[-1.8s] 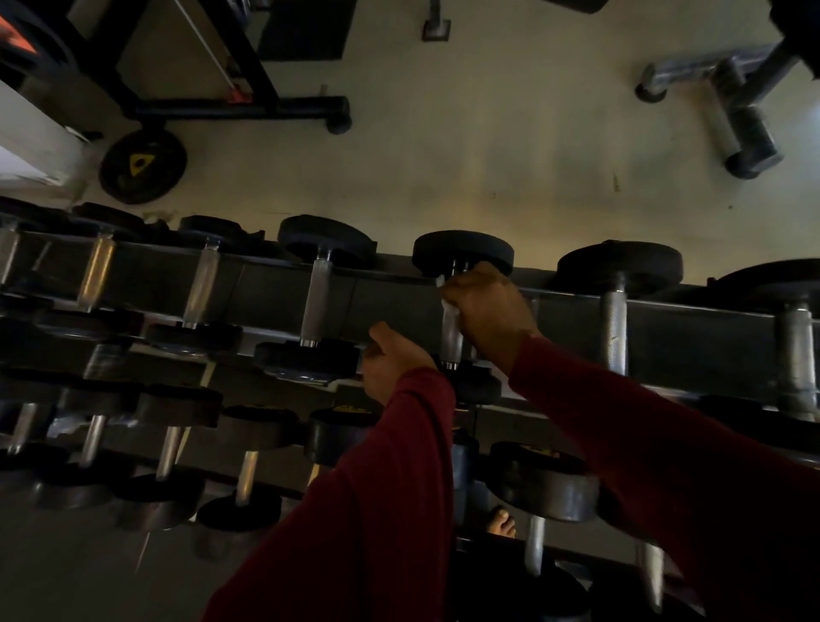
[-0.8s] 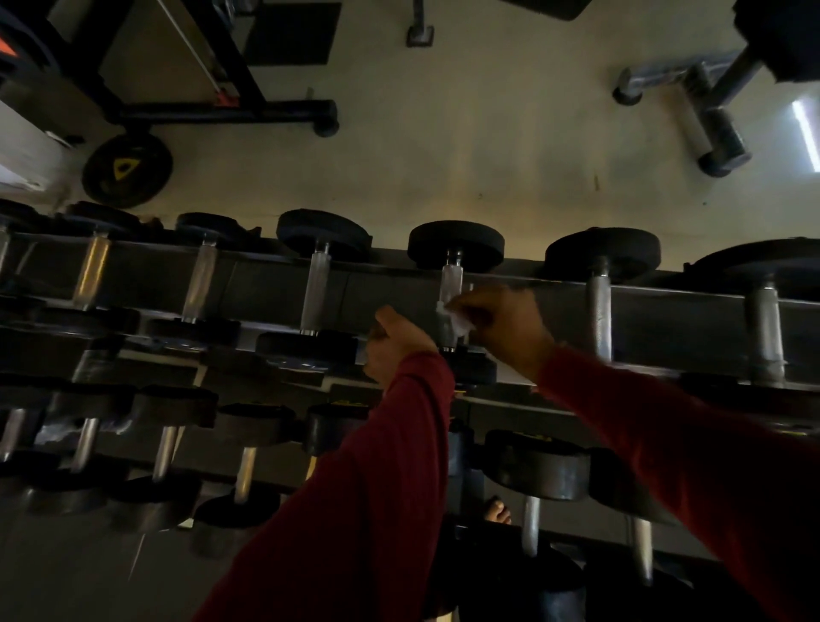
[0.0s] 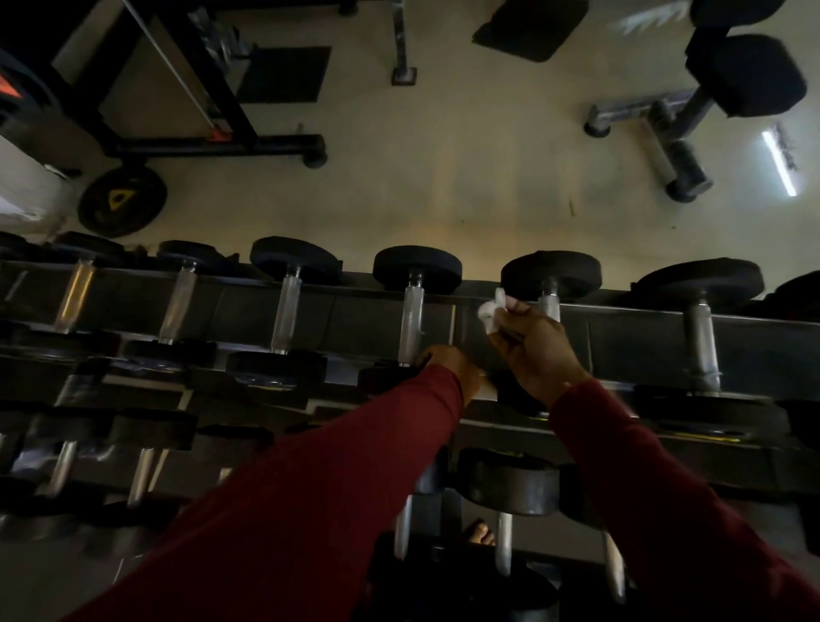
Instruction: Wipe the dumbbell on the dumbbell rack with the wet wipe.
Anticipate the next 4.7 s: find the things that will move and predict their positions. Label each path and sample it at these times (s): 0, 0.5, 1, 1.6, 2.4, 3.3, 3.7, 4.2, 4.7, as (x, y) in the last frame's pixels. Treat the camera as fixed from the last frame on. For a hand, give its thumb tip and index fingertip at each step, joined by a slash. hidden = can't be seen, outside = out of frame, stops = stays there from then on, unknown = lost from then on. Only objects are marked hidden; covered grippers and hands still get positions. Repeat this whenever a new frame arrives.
white wet wipe: (492, 310) (495, 311) (442, 324) (421, 334) (426, 314) (399, 317) (401, 318) (475, 336) (561, 377)
left hand: (449, 384)/(444, 372) (437, 407)/(435, 367) (370, 317)/(381, 332) (358, 333)/(362, 340) (360, 330)/(371, 340) (355, 327)/(366, 336) (354, 328)/(361, 336) (381, 330)/(377, 335) (500, 379)/(484, 378)
right hand: (502, 314)/(498, 298) (501, 316)/(495, 300) (451, 326)/(450, 317) (416, 330)/(426, 351) (429, 307)/(424, 308) (411, 331)/(403, 323) (411, 317)/(404, 313) (492, 335)/(469, 322) (570, 372)/(561, 369)

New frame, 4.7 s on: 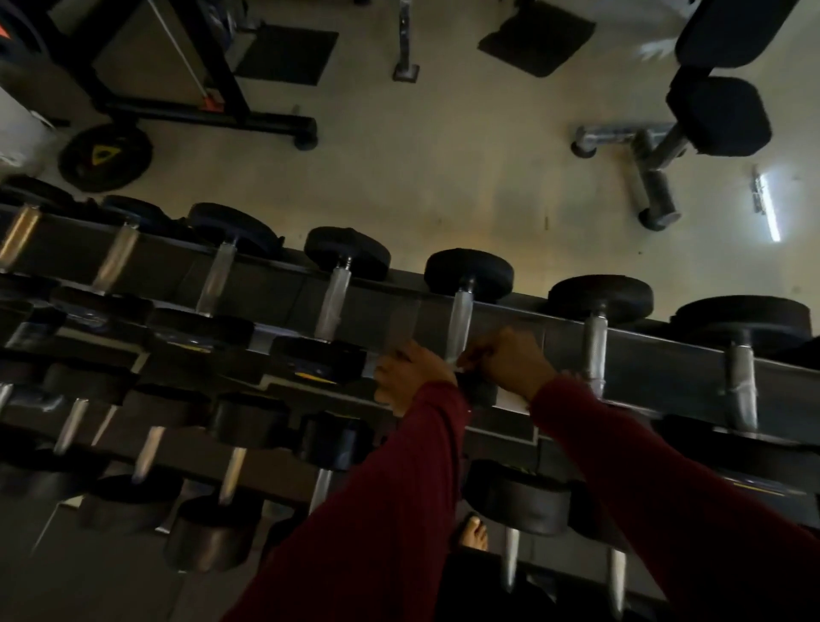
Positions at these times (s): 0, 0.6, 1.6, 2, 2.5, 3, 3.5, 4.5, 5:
white wet wipe: (460, 368) (457, 364) (444, 357) (446, 356) (469, 311) (464, 301) (470, 296) (448, 311) (452, 334)
left hand: (398, 361)/(389, 361) (392, 349)/(392, 351) (391, 351)/(394, 355) (395, 350)/(402, 354) (395, 353)/(402, 355) (395, 350)/(404, 351) (401, 347)/(406, 350) stops
right hand: (468, 364)/(462, 361) (464, 363)/(466, 356) (448, 357)/(457, 354) (457, 355)/(460, 350) (487, 307)/(487, 308) (474, 301)/(476, 302) (477, 298)/(477, 300) (458, 305)/(448, 294) (464, 339)/(468, 336)

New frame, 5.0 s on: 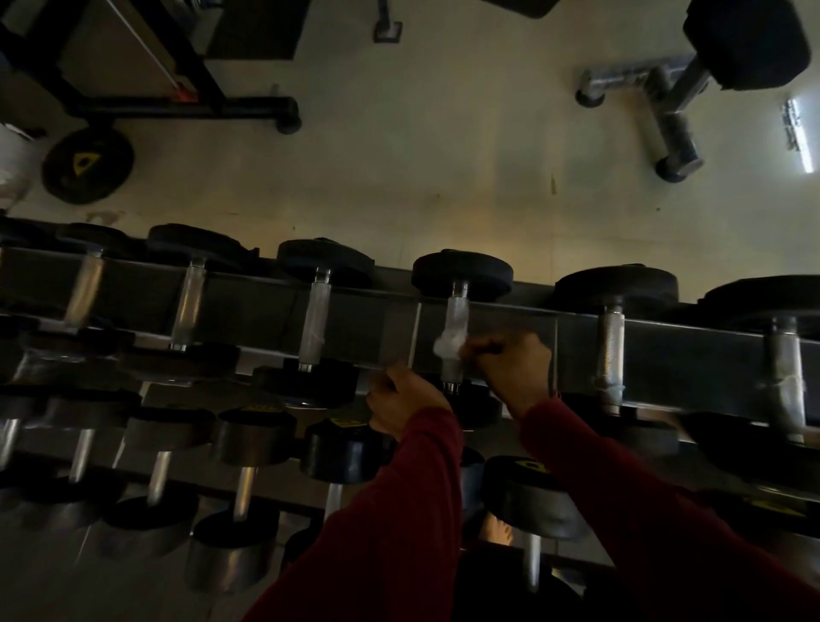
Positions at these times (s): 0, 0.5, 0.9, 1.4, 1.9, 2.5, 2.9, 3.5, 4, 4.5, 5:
white wet wipe: (448, 345) (453, 320) (440, 335) (495, 351) (563, 348) (553, 350) (495, 344) (459, 357) (445, 360) (475, 370) (658, 383)
left hand: (392, 368)/(401, 373) (391, 369)/(396, 369) (388, 369)/(397, 368) (454, 380)/(447, 387) (485, 410)/(486, 391) (484, 438)/(488, 392) (398, 339)/(402, 350) (397, 340)/(410, 349) (398, 344)/(409, 349) (397, 343)/(408, 344) (577, 387)/(573, 385)
right hand: (462, 351)/(466, 346) (467, 317)/(472, 316) (447, 318)/(444, 317) (521, 354)/(507, 337) (570, 346)/(565, 333) (570, 350)/(562, 332) (498, 340)/(494, 331) (466, 359)/(470, 362) (444, 356)/(444, 347) (468, 362)/(464, 350) (659, 383)/(658, 381)

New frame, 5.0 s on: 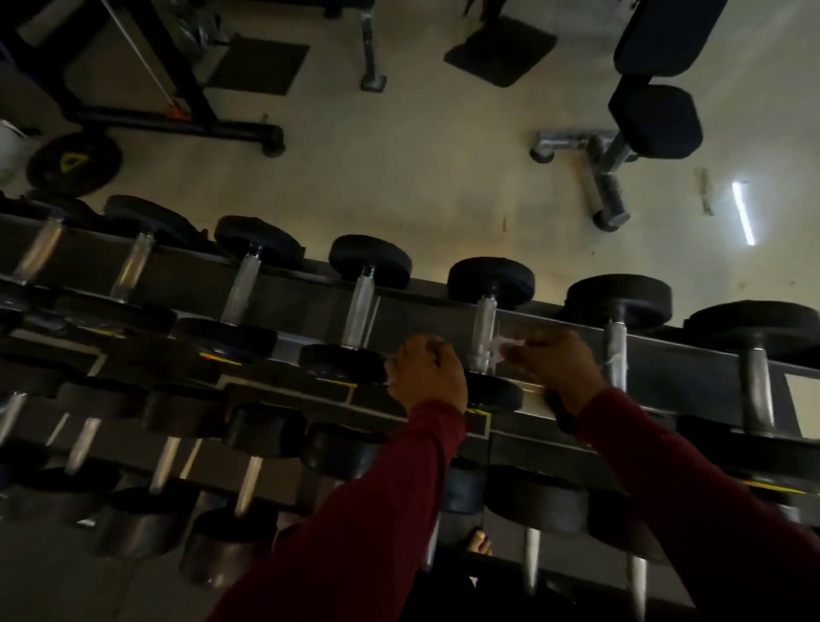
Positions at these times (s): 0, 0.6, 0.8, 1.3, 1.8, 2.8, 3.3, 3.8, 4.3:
white wet wipe: (505, 348) (484, 364) (481, 363) (466, 358) (468, 360) (501, 306) (496, 301) (473, 302) (495, 309)
left hand: (438, 344)/(438, 344) (427, 358)/(425, 354) (426, 359)/(423, 354) (426, 357)/(425, 351) (430, 361)/(428, 350) (430, 362)/(435, 349) (430, 364)/(434, 350) (435, 361)/(436, 351) (440, 359)/(442, 348)
right hand: (504, 346)/(506, 347) (493, 365)/(496, 366) (490, 366)/(494, 365) (469, 356)/(473, 353) (468, 357)/(472, 355) (504, 308)/(503, 311) (505, 303)/(505, 303) (477, 309)/(473, 306) (505, 311)/(504, 308)

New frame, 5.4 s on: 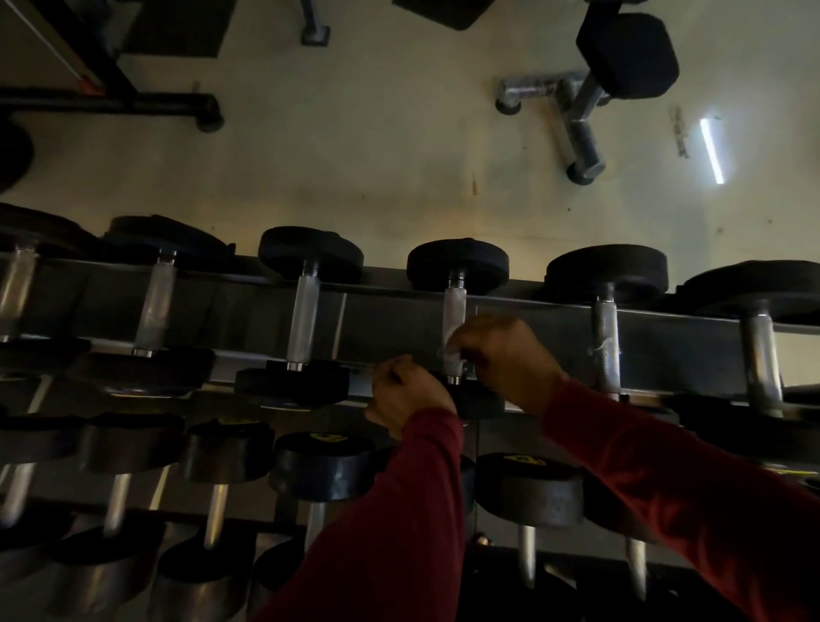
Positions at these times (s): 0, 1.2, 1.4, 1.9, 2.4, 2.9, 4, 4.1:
white wet wipe: (452, 349) (551, 337) (573, 325) (552, 331) (483, 321) (469, 351) (445, 350) (444, 322)
left hand: (397, 367)/(401, 356) (491, 426)/(485, 384) (488, 404)/(490, 380) (479, 428)/(482, 376) (402, 326)/(418, 345) (399, 333)/(410, 348) (393, 340)/(402, 340) (393, 340)/(401, 339)
right hand: (472, 358)/(451, 347) (551, 345)/(545, 329) (574, 337)/(567, 326) (556, 342)/(548, 322) (485, 326)/(479, 318) (469, 351)/(477, 358) (454, 349)/(441, 345) (447, 325)/(439, 316)

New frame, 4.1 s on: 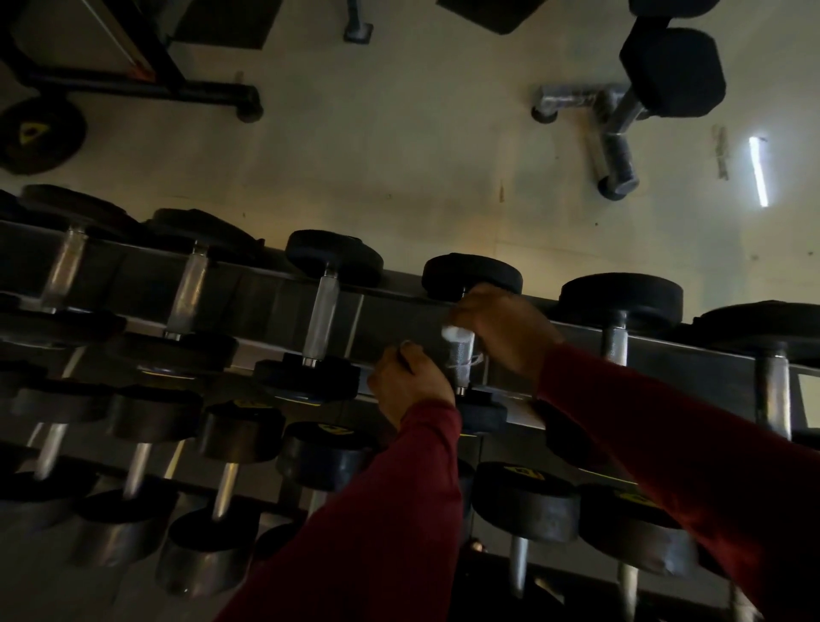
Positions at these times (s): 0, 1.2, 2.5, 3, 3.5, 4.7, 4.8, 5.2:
white wet wipe: (455, 333) (534, 367) (617, 404) (618, 409) (611, 412) (625, 336) (623, 333) (614, 333)
left hand: (403, 347)/(411, 345) (417, 338)/(426, 342) (567, 400)/(552, 394) (573, 397)/(557, 394) (550, 400)/(536, 398) stops
right hand: (457, 336)/(450, 327) (556, 368)/(541, 356) (625, 414)/(623, 403) (626, 414)/(635, 410) (621, 412)/(640, 408) (627, 333)/(647, 347) (636, 329)/(647, 337) (635, 335)/(626, 336)

